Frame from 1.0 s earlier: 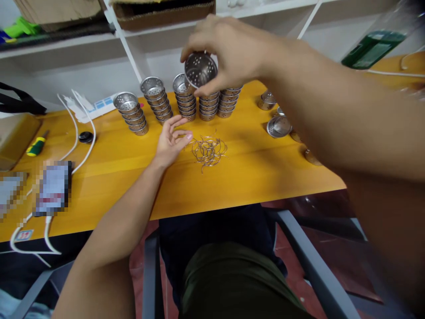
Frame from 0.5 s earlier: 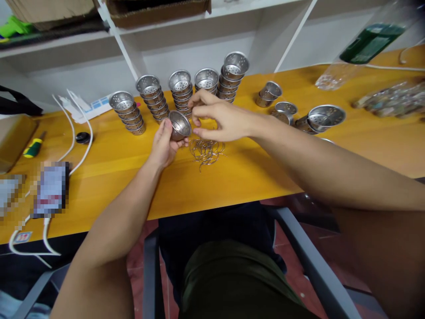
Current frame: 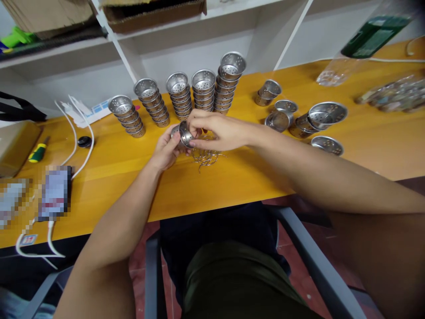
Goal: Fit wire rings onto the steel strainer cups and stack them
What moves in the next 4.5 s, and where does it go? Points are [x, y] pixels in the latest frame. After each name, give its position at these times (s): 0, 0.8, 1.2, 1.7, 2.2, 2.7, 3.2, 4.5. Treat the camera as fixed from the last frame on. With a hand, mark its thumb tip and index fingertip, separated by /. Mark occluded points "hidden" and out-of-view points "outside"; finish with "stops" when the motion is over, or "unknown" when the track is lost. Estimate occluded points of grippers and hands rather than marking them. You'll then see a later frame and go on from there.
perforated steel strainer cup: [185, 135] [188, 136] [183, 132] [206, 50] [202, 73] stops
perforated steel strainer cup: [271, 89] [271, 89] [271, 89] [271, 89] [271, 89] [271, 89] hidden [183, 138]
perforated steel strainer cup: [263, 98] [263, 98] [263, 98] [263, 98] [263, 98] [263, 98] hidden [191, 138]
left hand: [178, 129]/[185, 127] [177, 125]/[188, 131] [186, 133]/[179, 124] [183, 129]/[184, 127] [189, 136]/[187, 130] [190, 136]/[186, 129] [190, 137]/[186, 129] [198, 159]/[190, 129]
right hand: [191, 145]/[196, 142] [192, 132]/[201, 132] [198, 149]/[192, 126] [205, 74]/[192, 35] [207, 94]/[197, 69] unknown

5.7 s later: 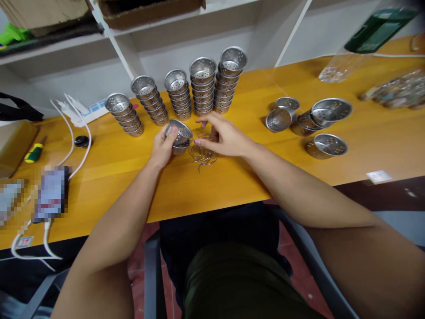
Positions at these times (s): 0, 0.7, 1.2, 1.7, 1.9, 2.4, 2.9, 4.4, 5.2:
perforated steel strainer cup: [181, 132] [211, 118] [189, 50] [176, 76] [175, 74] [176, 71] stops
perforated steel strainer cup: [179, 145] [180, 136] [180, 137] [181, 138] [181, 137] [182, 139] [178, 134] [188, 133] [154, 118]
left hand: [175, 129]/[180, 132] [195, 150]/[179, 123] [194, 149]/[180, 125] [194, 148]/[182, 128] [194, 149]/[183, 128] [195, 149]/[183, 130] [193, 145]/[174, 123] [199, 143]/[187, 120] [168, 128]/[137, 105]
right hand: [193, 146]/[192, 125] [199, 139]/[199, 105] [187, 78]/[178, 31] [180, 92]/[165, 64] [178, 91]/[163, 63] [174, 88]/[169, 67] [175, 91]/[172, 93] [176, 130]/[203, 140] [198, 147]/[210, 144]

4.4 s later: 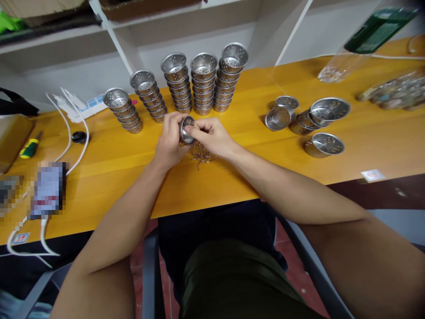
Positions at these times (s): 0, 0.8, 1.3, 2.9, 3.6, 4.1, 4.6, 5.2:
perforated steel strainer cup: [187, 130] [153, 115] [105, 93] hidden [110, 92] stops
perforated steel strainer cup: [278, 118] [278, 118] [278, 118] [278, 118] [242, 113] [185, 125] [194, 126] [198, 131]
left hand: [198, 141]/[187, 117] [167, 125]/[136, 101] [119, 111]/[87, 83] unknown
right hand: [176, 126]/[202, 137] [197, 144]/[209, 141] [203, 144]/[203, 140] [217, 125]/[218, 124] [249, 109]/[241, 104] [195, 131]/[187, 128] [184, 140]/[186, 139] [201, 109]/[213, 136]

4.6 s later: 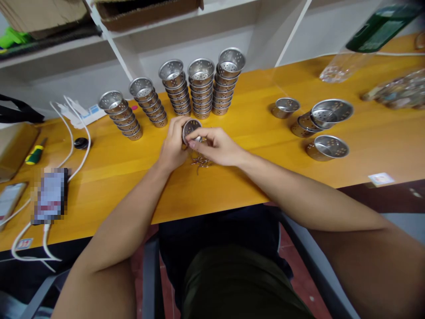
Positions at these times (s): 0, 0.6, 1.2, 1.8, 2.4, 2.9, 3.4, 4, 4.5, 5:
perforated steel strainer cup: [191, 132] [196, 137] [144, 102] [135, 79] [141, 80] [142, 82] [135, 80] stops
perforated steel strainer cup: [331, 112] [331, 112] [331, 112] [331, 112] [331, 112] [331, 112] [331, 112] [310, 106] [197, 141] [180, 136]
perforated steel strainer cup: [309, 122] [309, 122] [309, 122] [309, 122] [309, 122] [309, 122] [304, 120] [299, 117] [190, 147] [178, 148]
perforated steel strainer cup: [299, 128] [299, 128] [299, 128] [299, 128] [299, 128] [299, 128] [294, 126] [289, 125] [245, 133] [245, 133]
left hand: [197, 140]/[190, 120] [195, 144]/[193, 122] [164, 112]/[134, 86] [136, 101]/[129, 71] [161, 102]/[140, 72] [155, 101]/[141, 80] [171, 95]/[148, 47] [192, 143]/[191, 134] [199, 160]/[193, 122] [181, 135]/[184, 130]
right hand: [182, 146]/[185, 144] [198, 115]/[212, 140] [202, 135]/[201, 136] [202, 134]/[200, 135] [199, 136]/[200, 138] [197, 139]/[198, 141] [257, 88]/[256, 88] [277, 117]/[300, 108] [194, 157]/[188, 126] [183, 150]/[177, 132]

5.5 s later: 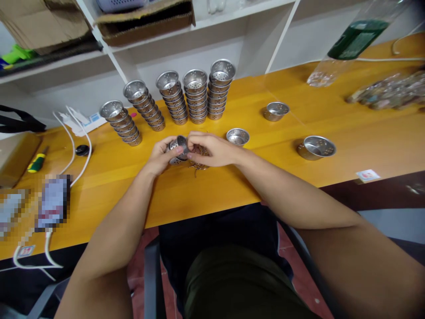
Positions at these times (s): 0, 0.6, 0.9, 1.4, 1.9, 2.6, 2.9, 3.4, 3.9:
perforated steel strainer cup: [179, 146] [182, 148] [167, 135] [202, 124] [237, 108] [236, 113] stops
perforated steel strainer cup: [175, 156] [176, 156] [168, 146] [176, 146] [176, 139] [184, 152] [185, 152] [168, 137] [198, 140]
left hand: [184, 149]/[183, 142] [182, 150]/[184, 142] [171, 133]/[165, 128] [184, 150]/[178, 133] [190, 153]/[174, 129] [198, 169]/[189, 144] [200, 166]/[190, 145] [184, 147]/[163, 130] [199, 161]/[188, 132]
right hand: [185, 157]/[193, 155] [185, 145]/[199, 145] [188, 150]/[193, 143] [201, 135]/[196, 107] [228, 115]/[240, 111] [188, 148]/[196, 149] [194, 160]/[199, 158] [196, 158]/[198, 154] [195, 151]/[189, 128]

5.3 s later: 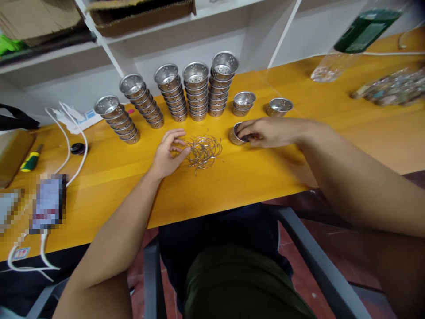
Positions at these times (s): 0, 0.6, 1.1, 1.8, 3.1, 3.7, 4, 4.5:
perforated steel strainer cup: [239, 134] [236, 134] [178, 139] [177, 136] [246, 93] stops
perforated steel strainer cup: [280, 107] [280, 107] [280, 107] [280, 107] [280, 107] [281, 106] [274, 110] [177, 141]
left hand: [190, 150]/[186, 135] [192, 151]/[188, 136] [186, 150]/[182, 129] [179, 143]/[175, 126] [190, 148]/[183, 136] [191, 148]/[184, 137] [192, 149]/[186, 137] [185, 147]/[183, 127]
right hand: [247, 146]/[245, 147] [230, 138]/[236, 138] [184, 154]/[190, 153] [196, 134]/[200, 137] [242, 103]/[243, 90] [275, 111]/[274, 106] [260, 120]/[267, 119] [186, 154]/[194, 150]

